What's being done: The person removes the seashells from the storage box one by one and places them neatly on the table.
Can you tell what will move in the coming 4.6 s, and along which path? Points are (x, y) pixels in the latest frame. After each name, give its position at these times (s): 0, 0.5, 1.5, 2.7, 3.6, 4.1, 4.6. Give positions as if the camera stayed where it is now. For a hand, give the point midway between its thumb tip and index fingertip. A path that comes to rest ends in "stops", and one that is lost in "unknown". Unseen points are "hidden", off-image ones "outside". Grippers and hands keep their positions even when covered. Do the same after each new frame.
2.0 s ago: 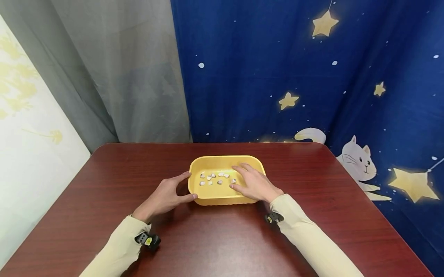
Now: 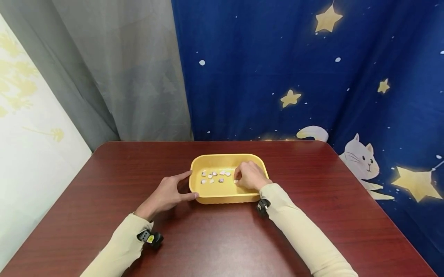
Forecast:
small cream seashell with a dark edge: (236, 181) (235, 181) (233, 186) (220, 204) (211, 219) (211, 221) (207, 219)
right hand: (232, 182) (231, 182) (228, 189) (214, 207) (206, 221) (206, 224) (203, 221)

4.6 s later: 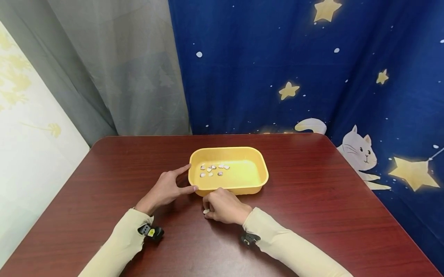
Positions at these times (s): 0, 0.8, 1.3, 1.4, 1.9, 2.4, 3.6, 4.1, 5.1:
right hand: (202, 214) (202, 215) (204, 215) (204, 213) (204, 207) (211, 186) (216, 165) stops

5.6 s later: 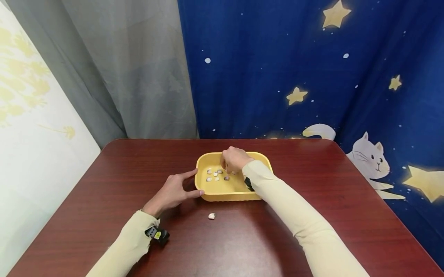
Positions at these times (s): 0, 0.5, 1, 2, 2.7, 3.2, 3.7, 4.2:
white seashell: (228, 169) (229, 166) (230, 171) (226, 195) (227, 210) (225, 216) stops
right hand: (223, 171) (223, 169) (224, 175) (221, 199) (222, 214) (219, 218) stops

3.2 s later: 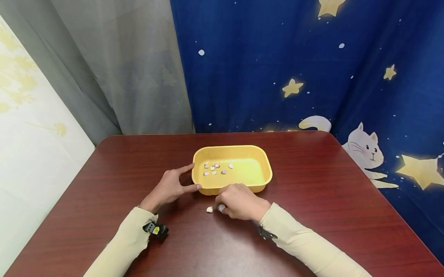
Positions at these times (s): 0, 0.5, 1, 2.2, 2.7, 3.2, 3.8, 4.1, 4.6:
right hand: (216, 210) (216, 209) (217, 208) (222, 210) (221, 212) (221, 207) (228, 167) (227, 160) (225, 164)

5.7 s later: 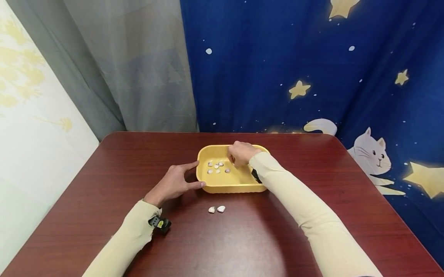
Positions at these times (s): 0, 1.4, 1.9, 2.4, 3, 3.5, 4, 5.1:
small white seashell: hidden (235, 167) (237, 179) (238, 189) (236, 206) (233, 208) stops
right hand: (232, 164) (232, 170) (232, 183) (234, 192) (233, 208) (231, 212) (228, 211) (229, 208)

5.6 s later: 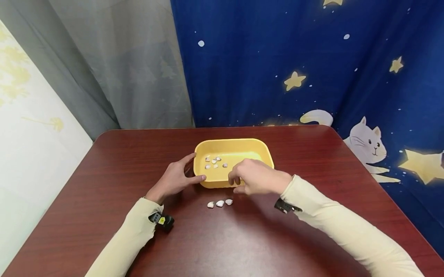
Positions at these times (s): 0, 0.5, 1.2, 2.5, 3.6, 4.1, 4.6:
small purple and white seashell: (218, 158) (218, 158) (218, 158) (219, 155) (224, 164) (228, 174) (231, 181)
right hand: (229, 189) (222, 162) (212, 159) (215, 159) (219, 166) (224, 177) (227, 183)

